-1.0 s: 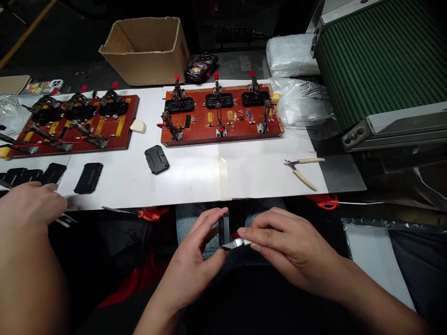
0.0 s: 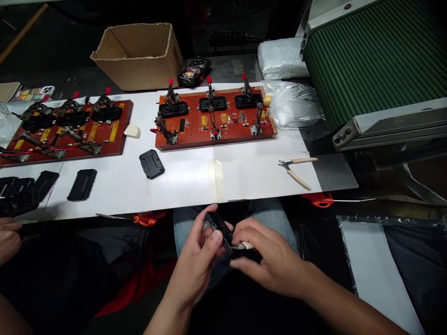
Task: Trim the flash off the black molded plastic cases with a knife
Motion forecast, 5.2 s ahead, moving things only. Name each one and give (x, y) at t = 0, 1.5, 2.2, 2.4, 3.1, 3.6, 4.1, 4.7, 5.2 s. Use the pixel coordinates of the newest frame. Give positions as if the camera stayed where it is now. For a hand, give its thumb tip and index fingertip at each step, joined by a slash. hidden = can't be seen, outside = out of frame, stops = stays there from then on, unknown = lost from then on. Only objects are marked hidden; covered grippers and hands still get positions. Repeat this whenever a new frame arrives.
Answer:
black molded plastic case: (221, 232) (222, 241) (243, 246) (241, 249) (220, 249) (220, 248) (225, 254) (229, 287) (207, 245)
craft knife with cream handle: (244, 246) (259, 240) (262, 228) (258, 233) (250, 254) (248, 249) (252, 238) (249, 223) (242, 250)
left hand: (215, 229)/(212, 207) (236, 260)/(226, 224) (245, 273)/(239, 245) (242, 275)/(240, 256) (225, 277)/(222, 242) (223, 275)/(223, 240) (228, 283)/(229, 246) outside/(234, 269) (211, 266)/(207, 240)
right hand: (237, 259)/(235, 242) (244, 265)/(242, 241) (244, 230)/(258, 245) (242, 237)/(249, 248) (261, 256)/(241, 248) (259, 250)/(242, 245) (260, 239)/(244, 233) (259, 228)/(240, 216) (254, 253)/(227, 245)

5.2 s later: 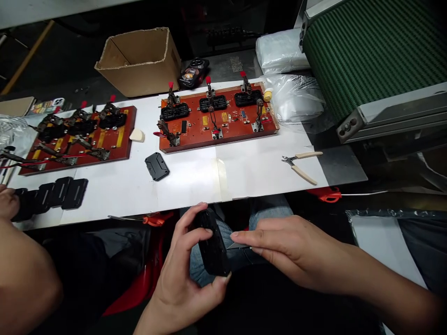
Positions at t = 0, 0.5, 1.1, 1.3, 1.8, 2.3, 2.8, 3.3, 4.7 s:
black molded plastic case: (212, 242) (209, 240) (223, 241) (235, 253) (232, 250) (227, 250) (227, 262) (227, 281) (221, 271)
craft knife with cream handle: (246, 246) (245, 245) (262, 225) (257, 223) (256, 222) (268, 239) (255, 223) (250, 232) (254, 221)
left hand: (217, 262)/(212, 237) (216, 257)/(211, 234) (225, 261)/(225, 234) (234, 275)/(239, 243) (235, 274)/(239, 241) (231, 271)/(235, 240) (234, 290)/(235, 249) (240, 319)/(234, 262) (235, 313)/(231, 261)
right hand: (258, 249)/(231, 242) (260, 248)/(230, 240) (244, 244)/(245, 236) (245, 231)/(255, 236) (260, 227)/(242, 216) (250, 257)/(252, 248) (260, 227)/(242, 217) (255, 238)/(233, 222) (256, 227)/(238, 212)

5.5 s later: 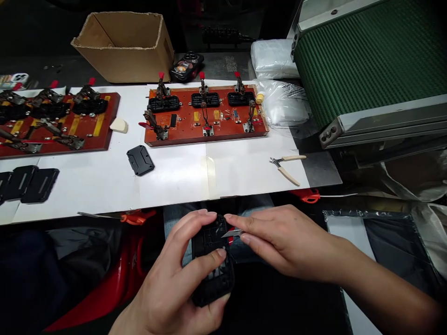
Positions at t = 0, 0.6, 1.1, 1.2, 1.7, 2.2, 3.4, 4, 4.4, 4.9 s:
black molded plastic case: (212, 260) (215, 269) (222, 263) (218, 261) (208, 248) (226, 281) (171, 265) (181, 264) (183, 268) (186, 281)
craft knife with cream handle: (237, 233) (252, 246) (246, 221) (247, 228) (246, 241) (242, 236) (205, 270) (211, 270) (210, 271) (204, 276)
left hand: (213, 281)/(225, 262) (215, 291)/(226, 264) (221, 279)/(234, 265) (220, 276)/(231, 261) (218, 263)/(217, 249) (211, 284)/(234, 239) (150, 278)/(166, 211) (158, 276)/(175, 211) (159, 277)/(183, 216) (156, 284)/(188, 220)
right hand: (246, 238)/(225, 220) (245, 244)/(238, 251) (229, 235)/(237, 233) (232, 246)/(231, 232) (226, 263)/(224, 241) (232, 248)/(218, 229) (218, 274)/(191, 272) (224, 276)/(197, 274) (221, 284)/(201, 275) (214, 293)/(190, 279)

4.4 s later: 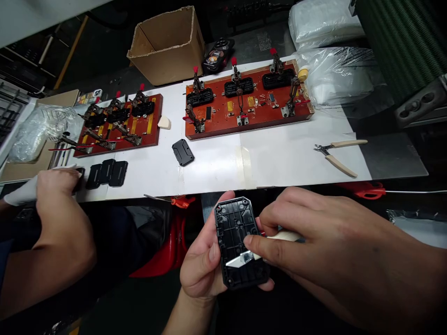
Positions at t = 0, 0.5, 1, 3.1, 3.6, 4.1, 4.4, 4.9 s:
black molded plastic case: (241, 243) (244, 254) (243, 265) (134, 168) stops
black molded plastic case: (183, 152) (183, 152) (183, 152) (183, 152) (174, 144) (212, 176) (248, 207) (251, 208)
craft knife with cream handle: (262, 250) (259, 253) (259, 252) hidden hidden (289, 197) (270, 222) (272, 221)
left hand: (220, 247)/(232, 197) (218, 252)/(236, 202) (220, 244)/(251, 218) (129, 161)/(123, 162) (184, 146)/(170, 144) unknown
right hand: (273, 264)/(255, 252) (270, 270)/(248, 254) (278, 253)/(246, 250) unknown

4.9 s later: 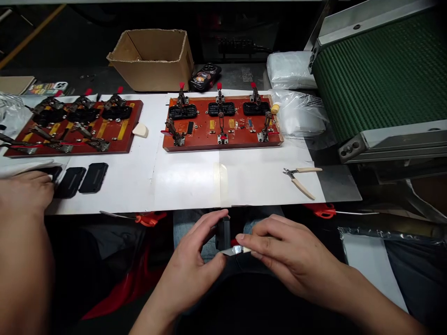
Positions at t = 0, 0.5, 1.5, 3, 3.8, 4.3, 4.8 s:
black molded plastic case: (223, 233) (223, 236) (225, 241) (214, 245) (218, 250) (220, 257) (215, 255)
craft knife with cream handle: (241, 249) (259, 240) (246, 252) (251, 238) (249, 244) (252, 235) (260, 218)
left hand: (220, 249)/(228, 213) (230, 247)/(218, 208) (228, 255)/(230, 220) (224, 277)/(219, 249) (224, 277)/(222, 252) (228, 290)/(227, 259) (226, 300)/(219, 256)
right hand: (261, 249)/(236, 240) (246, 265)/(243, 233) (262, 253)/(239, 243) (263, 241)/(241, 234) (265, 243)/(242, 239) (268, 235)/(246, 231) (271, 225)/(250, 214)

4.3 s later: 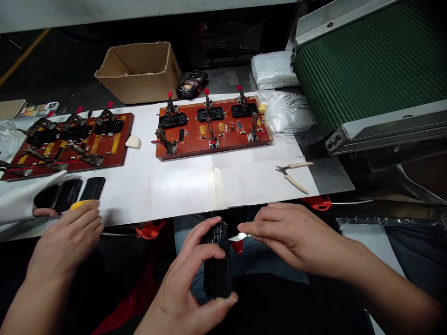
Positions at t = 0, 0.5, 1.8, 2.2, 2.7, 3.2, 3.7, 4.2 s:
black molded plastic case: (217, 260) (211, 258) (225, 253) (225, 257) (227, 261) (225, 262) (222, 265) (217, 269)
craft knife with cream handle: (244, 235) (249, 218) (251, 223) (247, 217) (246, 228) (267, 229) (270, 239) (258, 241)
left hand: (226, 291)/(222, 261) (223, 301)/(214, 259) (235, 267)/(231, 247) (232, 277)/(236, 258) (230, 278)/(239, 263) (231, 277)/(239, 262) (229, 287)/(236, 269) (229, 299)/(229, 268)
right hand: (260, 233)/(238, 232) (260, 224)/(239, 216) (238, 236)/(238, 229) (253, 224)/(238, 205) (257, 234)/(235, 222) (252, 240)/(240, 227) (254, 247)/(252, 247) (259, 251)/(236, 224)

